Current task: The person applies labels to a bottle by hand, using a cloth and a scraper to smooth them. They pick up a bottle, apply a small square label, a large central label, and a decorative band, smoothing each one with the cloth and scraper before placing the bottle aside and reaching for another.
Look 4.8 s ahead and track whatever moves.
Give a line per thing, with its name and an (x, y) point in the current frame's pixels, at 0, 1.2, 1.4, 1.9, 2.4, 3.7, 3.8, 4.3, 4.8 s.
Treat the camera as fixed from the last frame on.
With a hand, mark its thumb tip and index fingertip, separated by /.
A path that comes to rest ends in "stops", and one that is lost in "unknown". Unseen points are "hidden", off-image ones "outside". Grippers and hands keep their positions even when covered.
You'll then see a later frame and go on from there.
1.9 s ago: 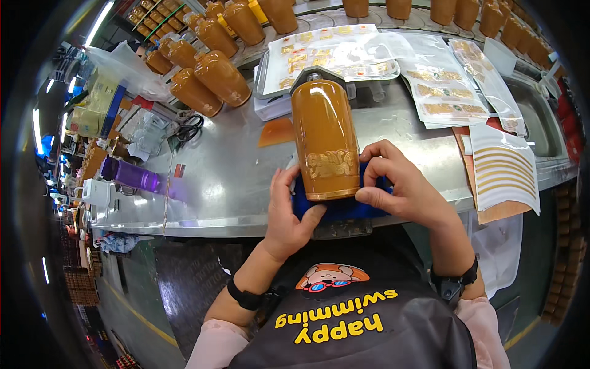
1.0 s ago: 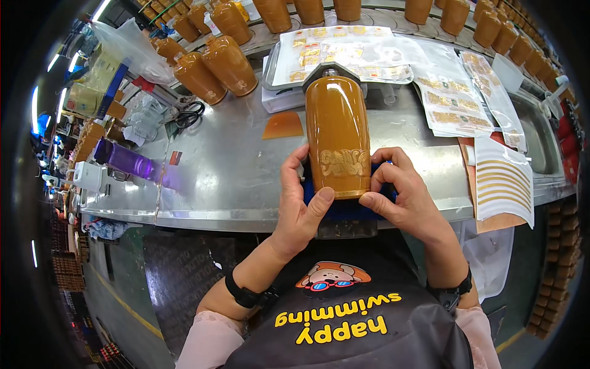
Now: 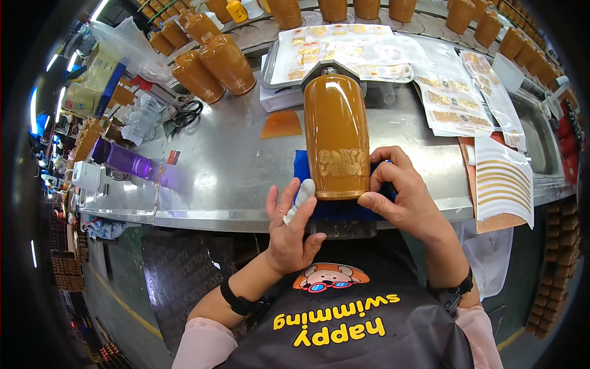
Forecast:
green plastic scraper: (384, 180) (410, 172) (386, 180) (379, 184) (374, 187) (416, 177) (458, 163) hidden hidden
left hand: (325, 233)/(311, 196) (328, 211)/(317, 179) (342, 197)/(320, 150) (351, 194)/(331, 141) (341, 197)/(314, 145) (354, 208)/(372, 203) (349, 200)/(359, 165) (333, 206)/(293, 147) (334, 207)/(293, 147)
right hand: (360, 202)/(378, 192) (400, 164)/(402, 138) (379, 169)/(382, 154) (377, 171)/(380, 157) (375, 174)/(377, 161) (424, 164)/(425, 142) (460, 157)/(455, 135) (510, 136)/(514, 143) (493, 89)/(495, 92)

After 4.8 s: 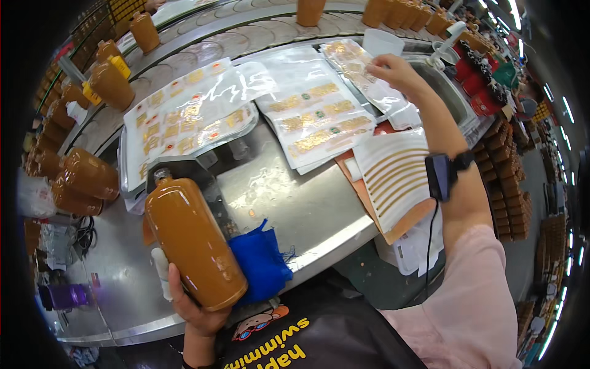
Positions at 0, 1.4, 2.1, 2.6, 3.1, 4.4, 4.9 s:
brown ceramic bottle: (195, 243) (205, 236) (200, 240) (204, 235) stops
green plastic scraper: hidden hidden hidden (241, 225) (249, 273) stops
small square gold label: (365, 72) (198, 224) (193, 221) (196, 216) (195, 213) stops
left hand: (233, 292)/(168, 263) (183, 230)/(161, 193) (177, 223)/(167, 189) (187, 238)/(162, 196) (192, 236)/(160, 194) (182, 232)/(158, 191) (185, 218)/(161, 185)
right hand: (370, 73)/(374, 74) (209, 215)/(183, 203) (219, 249)/(191, 213) (238, 231)/(215, 188) (249, 261)/(229, 237) stops

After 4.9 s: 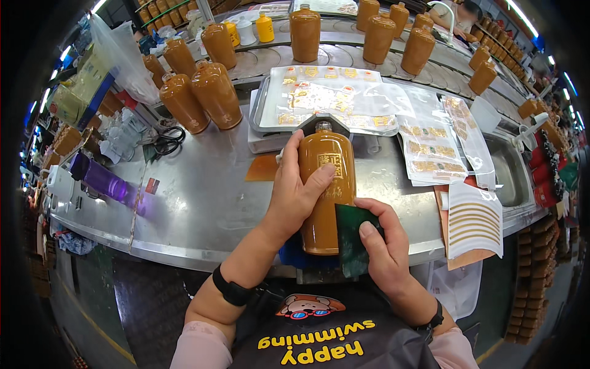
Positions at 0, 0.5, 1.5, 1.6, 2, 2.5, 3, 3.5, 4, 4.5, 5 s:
brown ceramic bottle: (327, 192) (327, 191) (327, 189) (327, 191) (327, 193) (328, 192) (325, 195) (323, 192) (329, 190) (332, 190) (349, 196)
green plastic scraper: (356, 237) (356, 235) (355, 234) (355, 236) (347, 203) (335, 160) (349, 230) (363, 148) (365, 168) (326, 133) (415, 169)
small square gold label: (330, 167) (330, 169) (330, 165) (330, 170) (331, 171) (329, 173) (331, 175) (327, 172) (332, 168) (336, 168) (362, 171)
left hand: (330, 168)/(302, 137) (325, 171)/(299, 136) (331, 168)/(300, 132) (331, 172)/(301, 136) (324, 178)/(297, 141) (331, 187)/(297, 141) (299, 179)/(292, 146) (320, 231)/(303, 163) (327, 262)/(316, 205) (298, 138)/(294, 118) (351, 127)/(357, 140)
right hand: (365, 226)/(359, 201) (364, 225)/(358, 201) (365, 223)/(359, 198) (365, 224)/(360, 200) (380, 213)/(368, 180) (343, 163)/(330, 140) (359, 234)/(353, 225) (358, 146)/(365, 136) (361, 175)/(366, 163) (326, 142)/(330, 134) (411, 160)/(416, 157)

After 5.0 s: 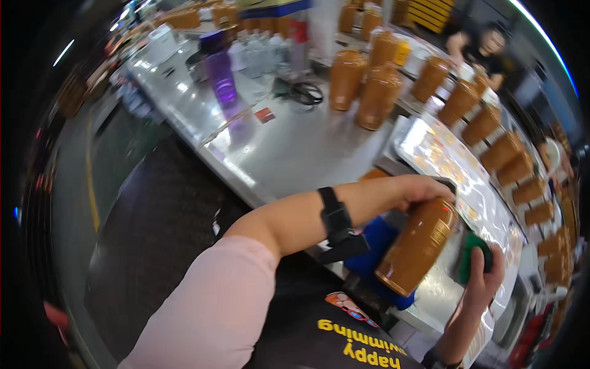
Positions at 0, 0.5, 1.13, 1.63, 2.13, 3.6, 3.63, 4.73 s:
brown ceramic bottle: (418, 245) (316, 124) (284, 98) stops
green plastic scraper: (474, 257) (473, 242) (469, 233) (444, 232) (443, 226) (432, 260) (434, 261) hidden
left hand: (456, 199)/(452, 211) (309, 68)/(313, 69) (237, 96)/(237, 90) (177, 256)/(162, 249) (176, 254)/(161, 246) (200, 236)/(184, 223) (200, 237)/(184, 223) (285, 190)/(285, 188)
right hand: (477, 249)/(480, 249) (482, 235)/(485, 228) (486, 221)/(484, 208) (464, 219)/(461, 202) (463, 213)/(462, 197) (448, 252)/(450, 231) (449, 253)/(451, 232) (490, 114)/(494, 109)

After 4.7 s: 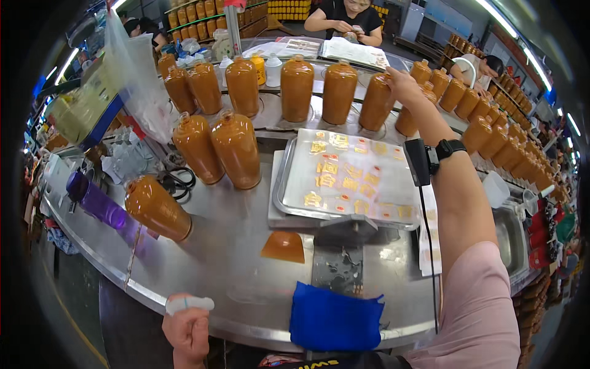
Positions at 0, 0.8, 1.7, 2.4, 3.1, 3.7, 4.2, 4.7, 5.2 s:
brown ceramic bottle: (377, 101) (410, 289) (355, 297) (346, 288) (340, 285) (351, 291) stops
large gold character label: hidden hidden hidden hidden hidden (402, 285) (355, 277) stops
left hand: (202, 317)/(202, 314) (374, 324)/(373, 231) (350, 319)/(334, 254) (323, 332)/(325, 286) (329, 330)/(314, 276) (341, 338)/(332, 278) (357, 298)/(323, 238) (351, 292)/(324, 238) (353, 295)/(324, 238)
right hand: (387, 81)/(389, 73) (501, 201)/(484, 196) (408, 184)/(394, 170) (405, 156)/(412, 156) (463, 205)/(465, 204) (422, 264)/(426, 258) (364, 254)/(373, 251) stops

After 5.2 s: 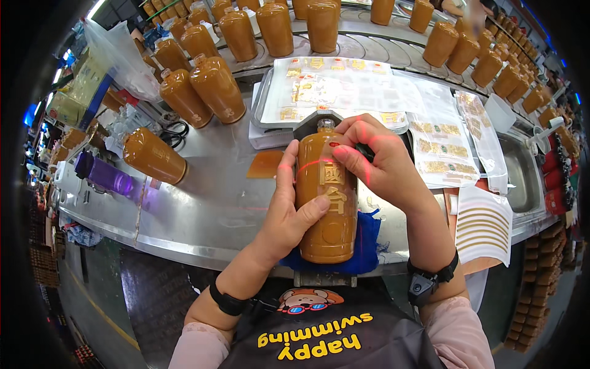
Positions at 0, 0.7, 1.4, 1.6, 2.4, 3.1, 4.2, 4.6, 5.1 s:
green plastic scraper: hidden (364, 152) hidden hidden (365, 196) (353, 135) (380, 165) (364, 167) (373, 169)
right hand: (336, 152)/(347, 150) (346, 151)/(348, 143) (345, 203)/(356, 153) (338, 208)/(357, 155) (339, 207)/(358, 153) (355, 143)/(346, 117) (379, 150)/(379, 137) (363, 154)/(361, 143) (373, 154)/(370, 143)

